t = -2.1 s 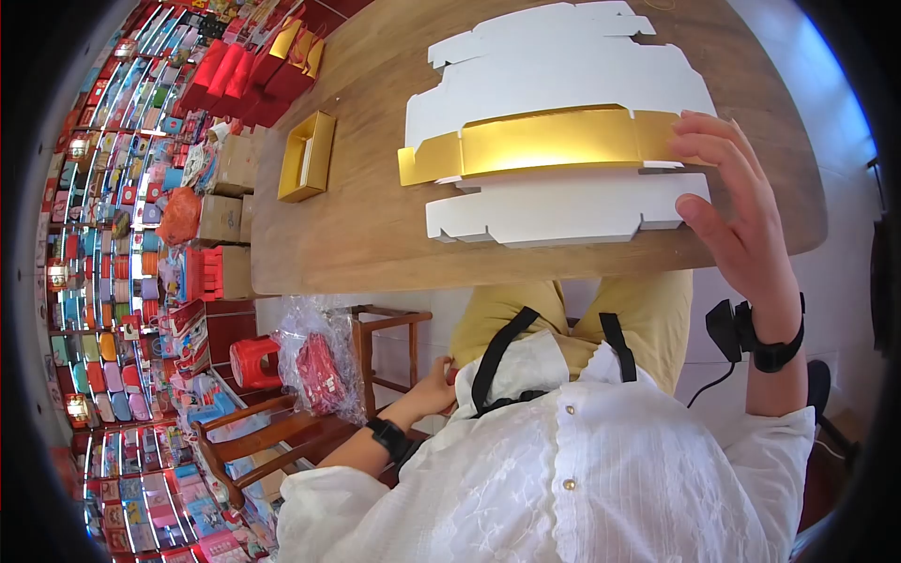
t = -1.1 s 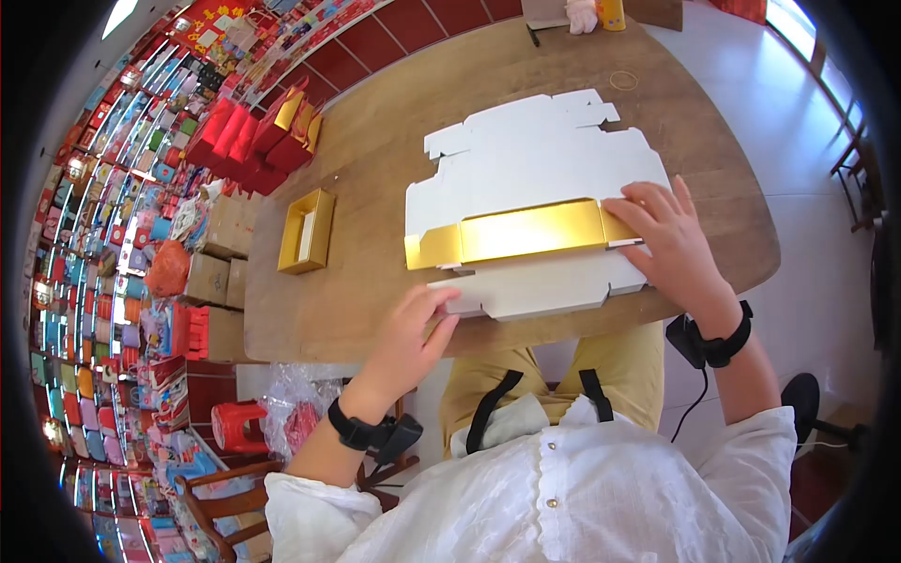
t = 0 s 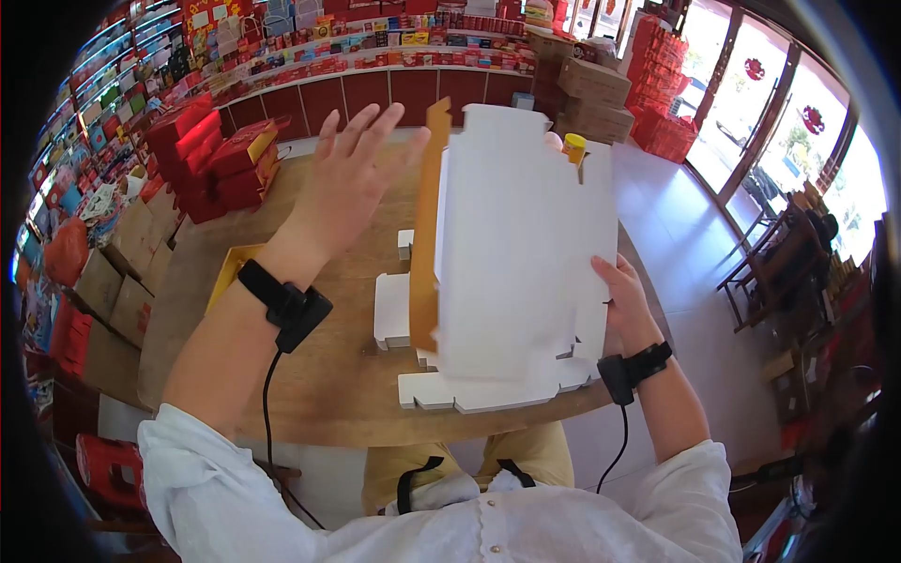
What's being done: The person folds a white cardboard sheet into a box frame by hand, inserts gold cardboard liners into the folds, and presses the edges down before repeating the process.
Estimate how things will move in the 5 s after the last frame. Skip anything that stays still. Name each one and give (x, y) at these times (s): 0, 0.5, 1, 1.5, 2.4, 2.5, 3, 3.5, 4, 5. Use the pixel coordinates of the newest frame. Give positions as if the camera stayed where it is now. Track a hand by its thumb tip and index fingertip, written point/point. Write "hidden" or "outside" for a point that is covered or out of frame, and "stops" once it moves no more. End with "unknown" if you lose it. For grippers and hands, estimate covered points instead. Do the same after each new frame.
white and gold cardboard box blank: (510, 246) (489, 311) (495, 310) (495, 313) (480, 307) (482, 307) (496, 304) (497, 304) (495, 304) (491, 337)
left hand: (386, 179)/(415, 145) (455, 380)/(468, 360) (462, 366)/(454, 353) (473, 374)/(466, 367) (478, 387)/(484, 360) (477, 384)/(484, 358) (473, 374)/(485, 351) (473, 375)/(486, 352) (474, 367)/(483, 351) (408, 301)/(422, 292)
right hand: (591, 262)/(581, 255) (526, 427)/(513, 398) (542, 363)/(550, 347) (549, 369)/(554, 361) (529, 347)/(551, 345) (532, 350)/(551, 346) (553, 376)/(549, 359) (545, 372)/(543, 360) (541, 362)/(543, 353) (572, 405)/(569, 395)

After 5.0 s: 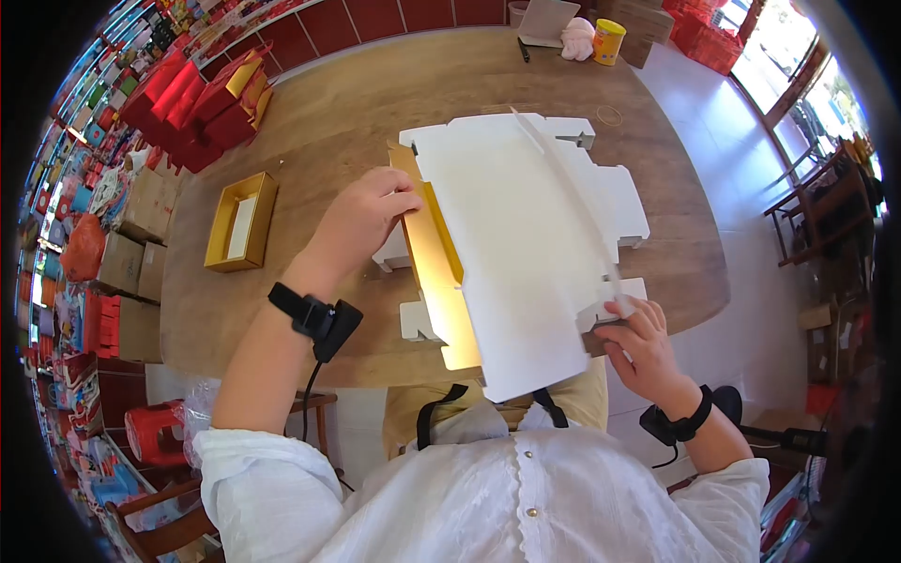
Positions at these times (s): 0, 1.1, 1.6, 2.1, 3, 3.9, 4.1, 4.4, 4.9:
white and gold cardboard box blank: (510, 253) (517, 222) (527, 227) (531, 233) (535, 233) (512, 211) (512, 210) (513, 213) (525, 207)
left hand: (401, 215)/(416, 202) (483, 268)/(479, 267) (503, 285)/(483, 279) (506, 276)/(484, 275) (506, 276)/(487, 273) (466, 297)/(463, 273) (467, 294)/(462, 275) (471, 297)/(468, 278) (491, 278)/(484, 259)
right hand: (609, 345)/(605, 333) (552, 269)/(565, 266) (559, 275)/(568, 278) (582, 291)/(564, 254) (577, 322)/(580, 299) (581, 291)/(554, 262) (580, 292)/(552, 266) (575, 291)/(549, 270) (566, 280)/(562, 256)

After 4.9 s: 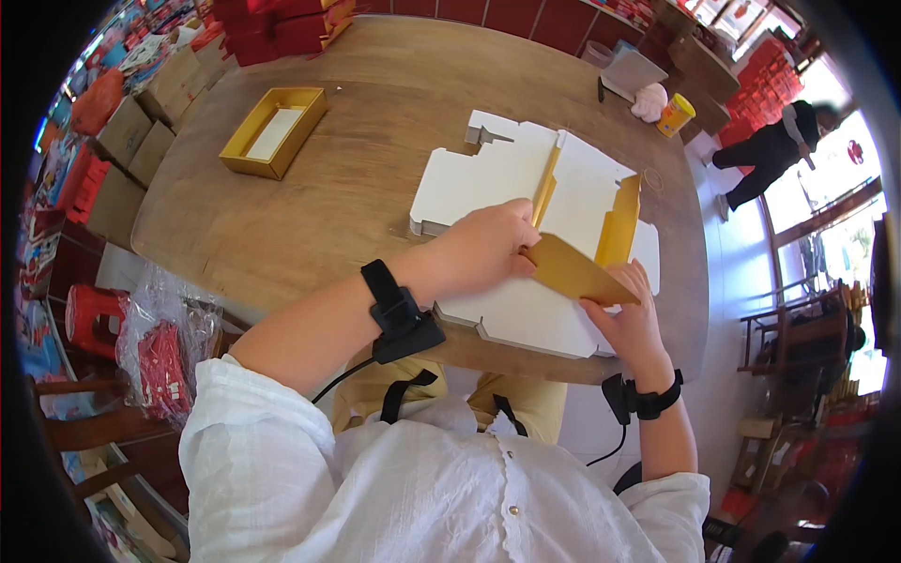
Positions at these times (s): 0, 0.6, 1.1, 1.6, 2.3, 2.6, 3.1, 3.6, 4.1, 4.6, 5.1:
white and gold cardboard box blank: (580, 225) (577, 234) (575, 236) (570, 239) (557, 239) (556, 239) (554, 240) (552, 247) stops
left hand: (528, 276)/(527, 257) (539, 266)/(517, 263) (533, 275)/(526, 269) (513, 295)/(513, 279) (510, 290)/(509, 285) (511, 283)/(505, 285) (507, 286)/(507, 286) (506, 291)/(511, 283) (509, 287)/(513, 280) (507, 290)/(511, 283) (503, 298)/(514, 283)
right hand: (588, 304)/(592, 281) (599, 295)/(605, 280) (582, 319)/(596, 307) (579, 325)/(592, 316) (598, 310)/(600, 316) (595, 309)/(598, 314) (595, 306)/(599, 313) (597, 311)/(599, 314) (593, 311)/(592, 311) (590, 310)/(590, 311) (591, 319)/(605, 309)

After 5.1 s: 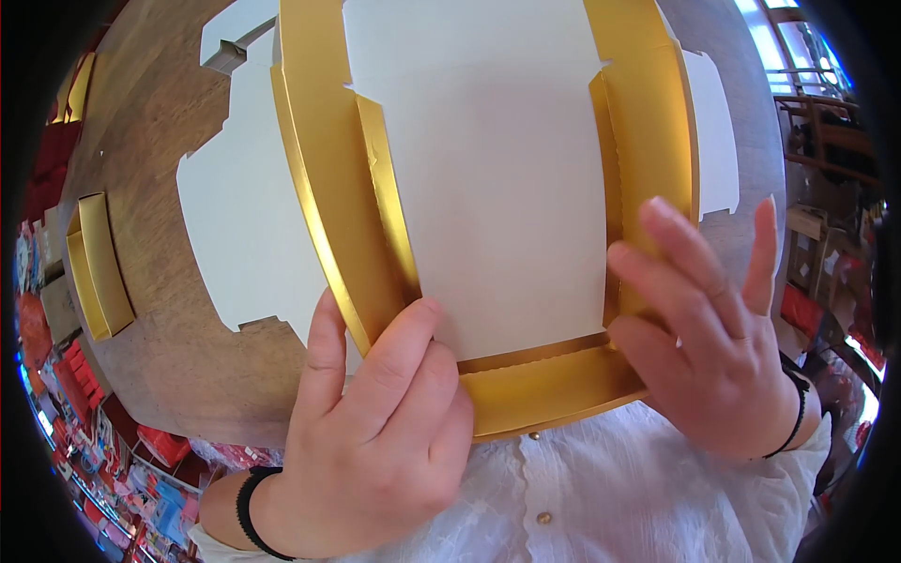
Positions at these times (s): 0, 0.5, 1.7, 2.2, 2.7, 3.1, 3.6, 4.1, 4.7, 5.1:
white and gold cardboard box blank: (496, 211) (495, 225) (493, 440) (474, 313) (529, 286) (511, 277) (522, 254) (508, 317) (445, 408) (441, 378)
left hand: (428, 413)/(433, 392) (460, 452)/(409, 362) (348, 442)/(331, 426) (381, 405)/(377, 374) (439, 381)/(422, 368) (428, 378)/(420, 371) (439, 369)/(421, 365) (438, 397)/(415, 393) (388, 454)/(373, 481) (405, 432)/(401, 448)
right hand: (621, 348)/(647, 350) (643, 344)/(622, 308) (672, 441)/(625, 455) (600, 377)/(615, 366) (621, 369)/(638, 354) (658, 369)/(627, 364) (625, 346)/(620, 354) (610, 403)/(606, 414) (611, 407)/(584, 423) (601, 415)/(551, 440)

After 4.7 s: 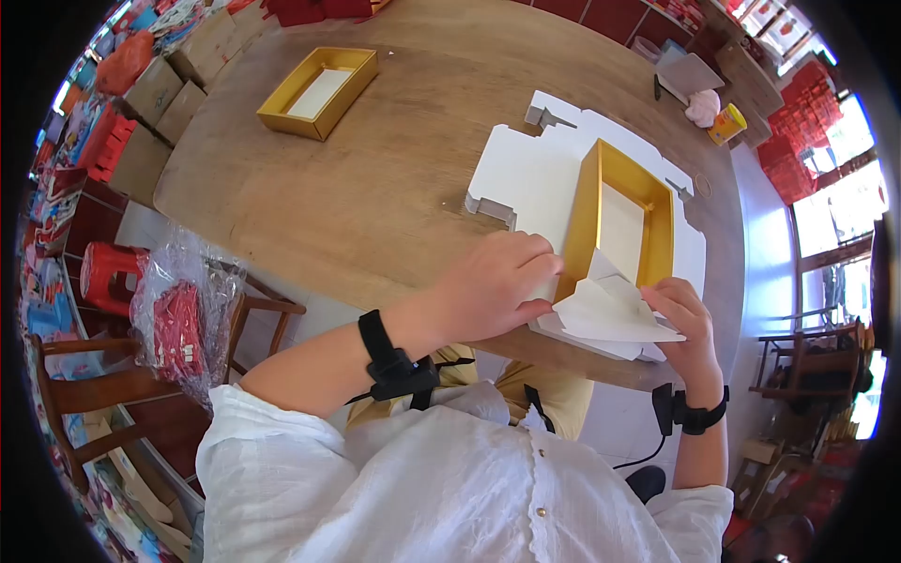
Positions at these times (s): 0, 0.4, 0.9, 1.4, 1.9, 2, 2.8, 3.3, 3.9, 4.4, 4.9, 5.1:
white and gold cardboard box blank: (617, 236) (615, 231) (631, 235) (659, 236) (649, 226) (649, 224) (638, 212) (618, 215) stops
left hand: (536, 294)/(558, 269) (545, 293)/(565, 275) (563, 289)/(562, 270) (587, 269)/(593, 221) (572, 281)/(559, 271) (568, 285)/(552, 274) (561, 279)/(553, 275) (550, 280)/(555, 272) (552, 284)/(553, 276) (570, 319)/(596, 235) (563, 284)/(560, 282) (566, 281)/(563, 284)
right hand: (641, 327)/(642, 291) (636, 329)/(626, 301) (639, 313)/(641, 312) (644, 296)/(654, 279) (618, 324)/(636, 311) (618, 326)/(637, 314) (636, 310)/(640, 321) (635, 309)/(637, 312) (630, 314)/(630, 300) (627, 335)/(643, 283) (640, 302)/(650, 315) (637, 300)/(639, 311)

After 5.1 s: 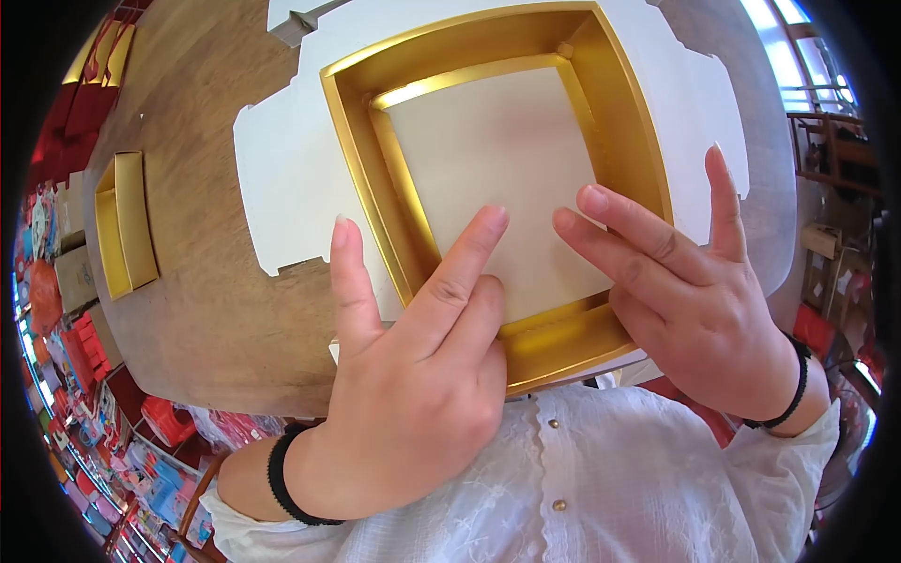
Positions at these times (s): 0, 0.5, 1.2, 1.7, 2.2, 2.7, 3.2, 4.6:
white and gold cardboard box blank: (496, 194) (500, 207) (290, 371) (79, 237) (92, 246) stops
white and gold cardboard box blank: (293, 176) (293, 176) (293, 176) (293, 176) (293, 176) (293, 176) (533, 165) (514, 110)
left hand: (468, 346)/(458, 368) (473, 460)/(331, 248) (227, 482)/(219, 362) (81, 281)/(97, 250) (95, 281)/(119, 268) (504, 396)/(509, 358) (506, 407)/(518, 353) (449, 265)/(413, 254)
right hand: (633, 286)/(641, 309) (626, 388)/(670, 173) (483, 479)/(418, 434) (544, 485)/(533, 447) (621, 443)/(645, 367) (580, 389)/(593, 320) (585, 398)/(598, 319) (645, 255)/(663, 214)

